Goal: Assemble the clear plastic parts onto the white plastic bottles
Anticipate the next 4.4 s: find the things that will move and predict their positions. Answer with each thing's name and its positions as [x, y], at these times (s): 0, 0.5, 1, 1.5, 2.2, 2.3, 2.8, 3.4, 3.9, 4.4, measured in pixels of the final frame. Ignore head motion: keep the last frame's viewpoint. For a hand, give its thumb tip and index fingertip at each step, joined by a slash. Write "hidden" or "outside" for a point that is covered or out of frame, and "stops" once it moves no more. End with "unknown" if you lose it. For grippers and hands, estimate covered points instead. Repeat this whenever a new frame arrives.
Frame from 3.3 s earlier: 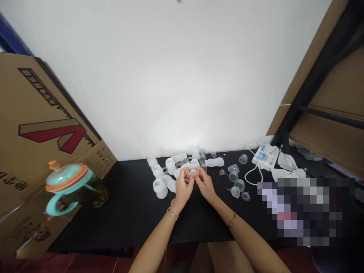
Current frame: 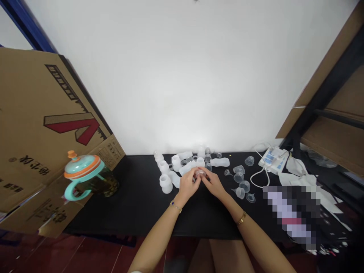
left hand: [199, 175]/[200, 171] [199, 176]/[200, 173] [200, 176]/[198, 171] [200, 175]/[199, 173] [200, 176]/[198, 181] stops
right hand: [202, 175]/[198, 168] [202, 176]/[198, 170] [203, 175]/[202, 169] [202, 175]/[200, 175] [202, 176]/[200, 177] [202, 176]/[200, 177] [202, 175]/[202, 179] stops

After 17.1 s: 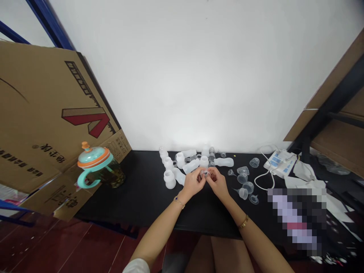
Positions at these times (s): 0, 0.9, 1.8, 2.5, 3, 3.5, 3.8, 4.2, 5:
clear plastic ring cap: [205, 174] [205, 174] [206, 170] [211, 170] [212, 169] stops
white plastic bottle: [204, 162] [204, 162] [204, 162] [204, 162] [204, 162] [205, 164] [204, 166] [204, 167] [198, 167]
left hand: [204, 175]/[206, 171] [203, 173]/[205, 171] [208, 176]/[204, 163] [201, 169]/[199, 160] [206, 173]/[207, 160] [207, 174]/[210, 163] [207, 174]/[209, 163] [208, 174]/[205, 162] [200, 174]/[199, 162]
right hand: [206, 174]/[207, 172] [206, 173]/[206, 172] [207, 171]/[206, 166] [213, 168]/[213, 168] [215, 167]/[215, 167] [217, 165]/[215, 164] [219, 164]/[216, 163] [220, 164]/[217, 163] [218, 165]/[215, 166]

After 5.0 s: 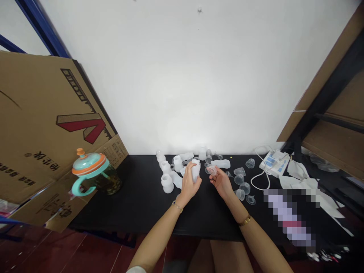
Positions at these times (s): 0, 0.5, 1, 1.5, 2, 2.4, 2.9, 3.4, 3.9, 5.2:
white plastic bottle: [195, 170] [198, 172] [198, 173] [199, 173] [199, 176] [201, 178] [206, 184] [205, 182] [201, 174] [201, 174]
left hand: [197, 176]/[196, 164] [199, 178]/[200, 166] [200, 177]/[199, 169] [203, 178]/[199, 167] [205, 178]/[199, 167] [208, 181]/[203, 169] [211, 192]/[212, 173] [209, 186]/[209, 173] [203, 177]/[200, 166] [203, 178]/[201, 166]

